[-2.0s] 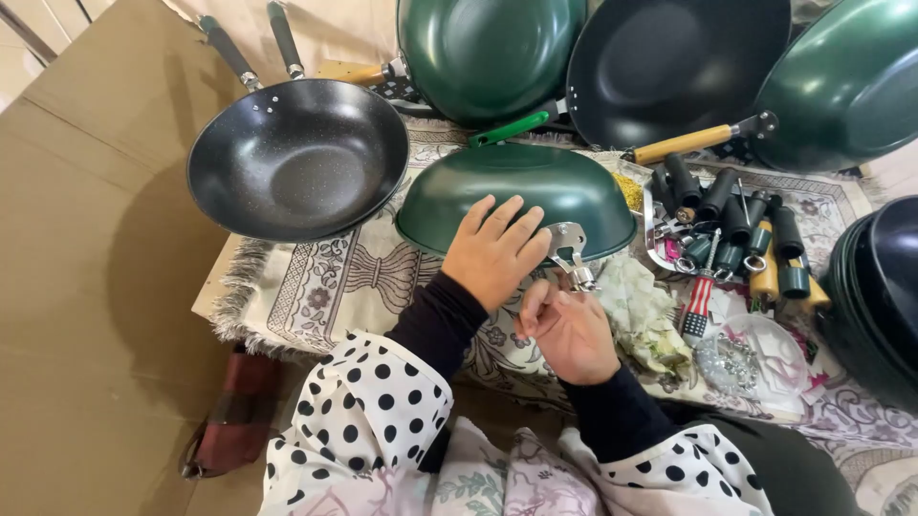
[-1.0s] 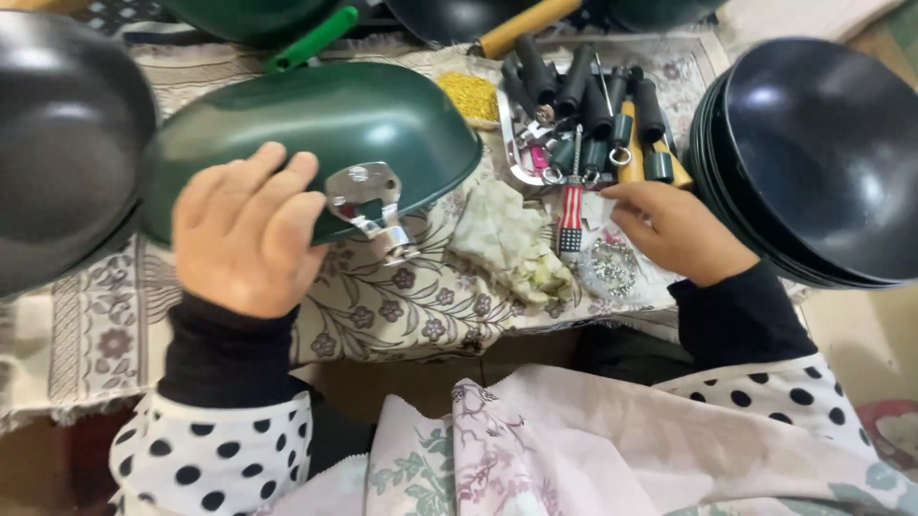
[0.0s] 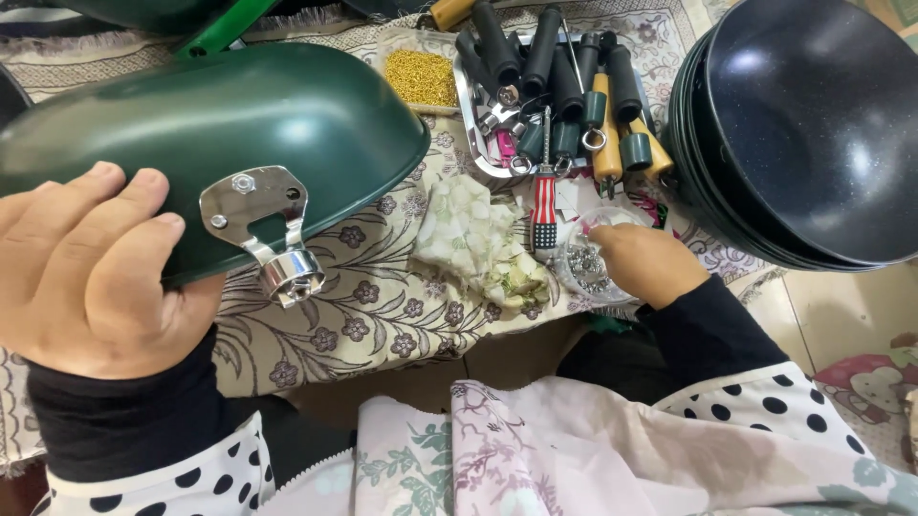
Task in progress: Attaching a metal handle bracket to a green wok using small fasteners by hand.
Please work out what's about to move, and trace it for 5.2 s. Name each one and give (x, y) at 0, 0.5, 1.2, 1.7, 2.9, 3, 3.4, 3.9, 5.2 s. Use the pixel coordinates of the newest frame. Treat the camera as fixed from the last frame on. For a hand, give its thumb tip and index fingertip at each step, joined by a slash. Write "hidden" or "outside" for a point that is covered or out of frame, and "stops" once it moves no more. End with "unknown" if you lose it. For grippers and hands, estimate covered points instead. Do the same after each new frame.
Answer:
green wok: (215, 146) (211, 148) (194, 158) (179, 166) (137, 201) (146, 199) (146, 194) (135, 193) (137, 192)
metal handle bracket: (265, 225) (266, 223) (274, 224) (279, 225) (326, 279) (338, 284) (348, 294) (353, 299) (350, 302)
small metal nut: hidden hidden hidden hidden (420, 263) (384, 272) hidden hidden hidden
left hand: (231, 199)/(161, 237) (253, 209)/(160, 236) (257, 239)/(175, 232) (238, 233)/(187, 236) (289, 256)/(279, 250) (305, 257)/(289, 257) (309, 264)/(290, 260) (293, 261)/(287, 281) (289, 255)/(285, 279)
right hand: (621, 251)/(595, 240) (610, 250)/(596, 246) (610, 252)/(610, 261) (597, 251)/(600, 258) (424, 259)/(409, 261) (393, 261)/(381, 265) (347, 261)/(332, 253) (362, 263)/(359, 254) (358, 272)/(349, 259)

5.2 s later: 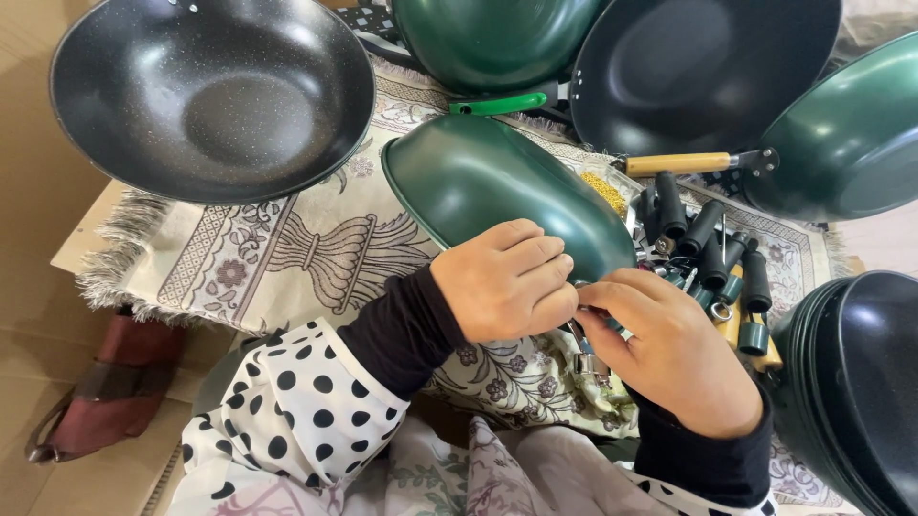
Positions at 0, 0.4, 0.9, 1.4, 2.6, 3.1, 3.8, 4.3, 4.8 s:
right hand: (581, 315)/(581, 303) (583, 310)/(582, 300) (579, 304)/(586, 303) (575, 303)/(579, 300) stops

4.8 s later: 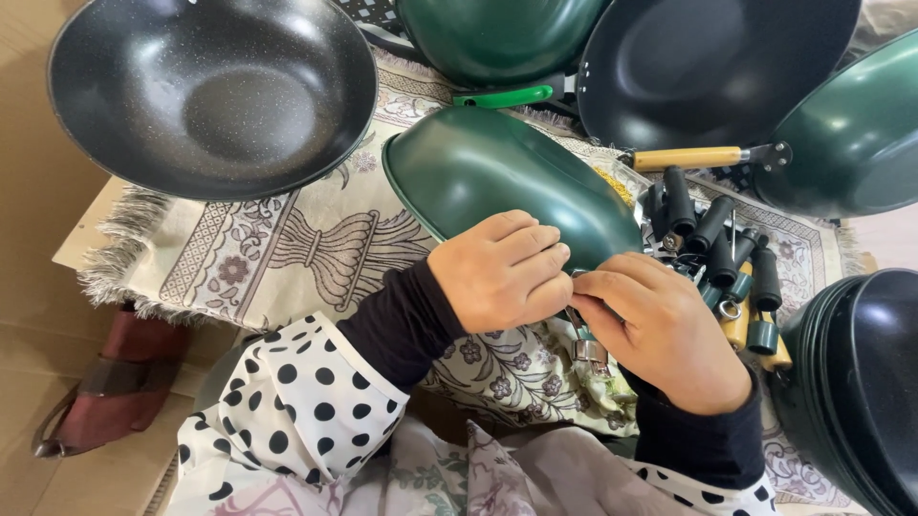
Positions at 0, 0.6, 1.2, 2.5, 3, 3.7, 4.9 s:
left hand: (570, 269)/(552, 282) (571, 275)/(551, 282) (570, 271)/(551, 280) (567, 266)/(549, 279) (563, 264)/(545, 279) (563, 266)/(544, 279) (569, 273)/(552, 259)

